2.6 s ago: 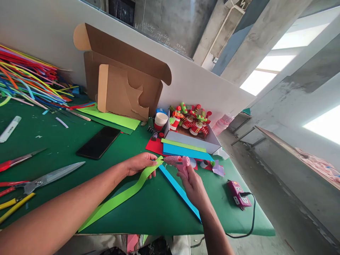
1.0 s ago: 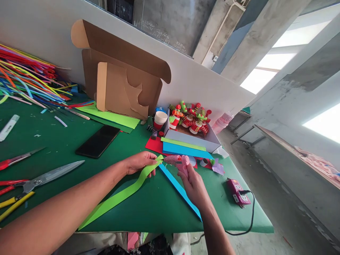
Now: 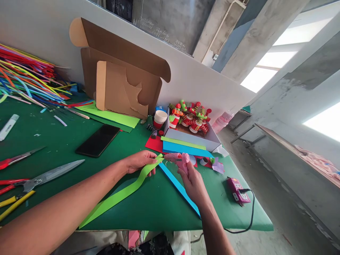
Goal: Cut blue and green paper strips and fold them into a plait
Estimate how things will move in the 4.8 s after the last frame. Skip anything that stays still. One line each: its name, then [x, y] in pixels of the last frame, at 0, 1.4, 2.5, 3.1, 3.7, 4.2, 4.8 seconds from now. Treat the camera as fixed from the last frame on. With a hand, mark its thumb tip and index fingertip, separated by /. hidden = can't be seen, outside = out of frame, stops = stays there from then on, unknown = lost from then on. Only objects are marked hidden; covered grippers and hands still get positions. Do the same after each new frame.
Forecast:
light green paper strip: [123, 193] [123, 194] [121, 193] [122, 181] [124, 182] [123, 184] [122, 185]
blue paper strip: [180, 188] [180, 188] [180, 188] [182, 183] [191, 184] [189, 182] [189, 182]
pink hot glue gun: [181, 159] [186, 160] [217, 184] stops
left hand: [163, 160]/[157, 164] [162, 160]/[158, 162] [155, 151]/[154, 153] [150, 144]/[147, 146] [157, 149]/[150, 151] [159, 151]/[153, 154] [158, 153]/[154, 155]
right hand: [180, 169]/[178, 160] [186, 165]/[181, 170] [175, 165]/[175, 167] [154, 157]/[151, 156] [155, 152]/[158, 154] [155, 150]/[158, 145] [154, 150]/[155, 150]

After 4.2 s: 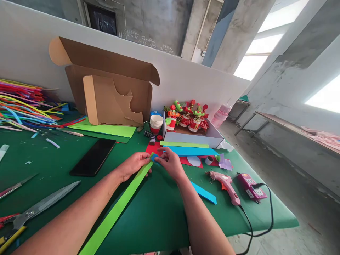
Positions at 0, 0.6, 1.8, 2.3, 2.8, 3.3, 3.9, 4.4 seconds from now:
light green paper strip: [123, 201] [123, 203] [130, 205] [132, 192] [151, 197] [153, 201] [152, 202] [148, 200]
blue paper strip: [194, 187] [193, 187] [193, 188] [175, 154] [184, 156] [181, 157] stops
left hand: [157, 158]/[153, 161] [157, 160]/[154, 162] [157, 162]/[151, 164] [151, 150]/[145, 153] [157, 154]/[153, 157] [156, 154]/[149, 159] stops
right hand: [154, 158]/[157, 151] [153, 158]/[155, 157] [154, 158]/[156, 159] [147, 154]/[148, 166] [155, 153]/[154, 156] [152, 155]/[153, 159] [152, 154]/[153, 160] [154, 153]/[154, 157]

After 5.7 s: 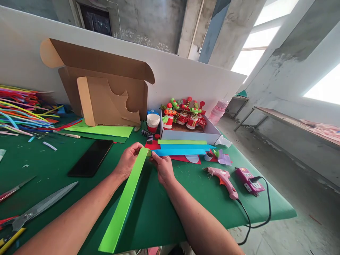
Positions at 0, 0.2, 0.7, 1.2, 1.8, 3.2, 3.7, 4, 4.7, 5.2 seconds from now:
light green paper strip: [128, 193] [117, 187] [118, 187] [106, 178] [106, 138] [118, 130] [137, 172] [135, 181] [129, 137] [142, 135]
blue paper strip: [177, 152] [177, 152] [172, 148] [170, 146] [172, 146] [184, 147] [181, 149] [176, 149] [168, 149] [173, 150]
left hand: [152, 151]/[144, 153] [151, 150]/[145, 149] [150, 150]/[144, 147] [150, 152]/[146, 152] [151, 152]/[146, 154] [154, 154]/[149, 156] [155, 153]/[150, 159] [153, 152]/[145, 155] [140, 140]/[139, 149] [153, 153]/[145, 155]
right hand: [150, 151]/[151, 155] [150, 150]/[150, 155] [145, 153]/[148, 157] [145, 155]/[149, 158] [145, 154]/[153, 158] [150, 151]/[151, 157] [151, 150]/[151, 156] [146, 154]/[147, 157] [141, 159]/[145, 161] [147, 155]/[149, 157]

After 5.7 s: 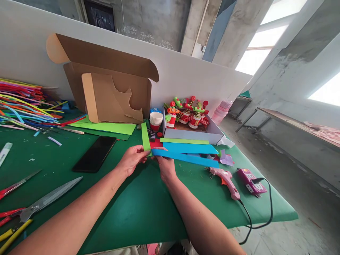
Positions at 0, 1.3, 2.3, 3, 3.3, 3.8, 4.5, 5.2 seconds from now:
light green paper strip: [145, 133] [150, 133] [158, 135] [161, 139] [160, 138] [157, 138] [166, 140] [165, 142]
blue paper strip: [184, 157] [108, 141] [124, 132] [131, 130] [135, 128] [138, 128] [171, 122] [169, 123]
left hand: [157, 153]/[147, 153] [155, 149]/[149, 152] [157, 151]/[153, 152] [157, 157]/[153, 156] [158, 156]/[153, 155] [157, 158]/[155, 156] [161, 161]/[155, 154] [158, 152]/[152, 149]

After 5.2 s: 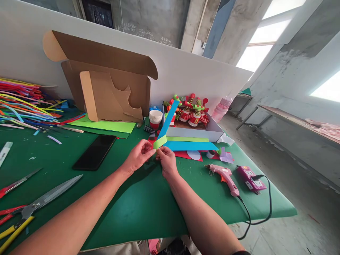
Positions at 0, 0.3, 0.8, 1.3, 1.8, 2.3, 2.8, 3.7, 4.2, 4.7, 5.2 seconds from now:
light green paper strip: [164, 140] [162, 139] [136, 138] [120, 134] [123, 124] [123, 134] [120, 133] [128, 130] [129, 131] [129, 135] [126, 131]
blue paper strip: [168, 120] [166, 120] [163, 129] [162, 130] [166, 130] [165, 131] [167, 126] [176, 130] [176, 131] [170, 132] [174, 133]
left hand: [158, 150]/[152, 147] [156, 149]/[149, 148] [155, 146]/[151, 151] [155, 146]/[147, 155] [154, 144]/[149, 155] [153, 145]/[144, 158] [150, 142]/[144, 158] [154, 144]/[150, 157] [157, 147]/[151, 158] [155, 146]/[149, 156] [156, 147]/[150, 154]
right hand: [156, 147]/[158, 151] [154, 146]/[158, 153] [154, 145]/[154, 152] [149, 148]/[153, 153] [152, 145]/[153, 153] [149, 147]/[152, 153] [149, 148]/[150, 151] [152, 146]/[156, 153] stops

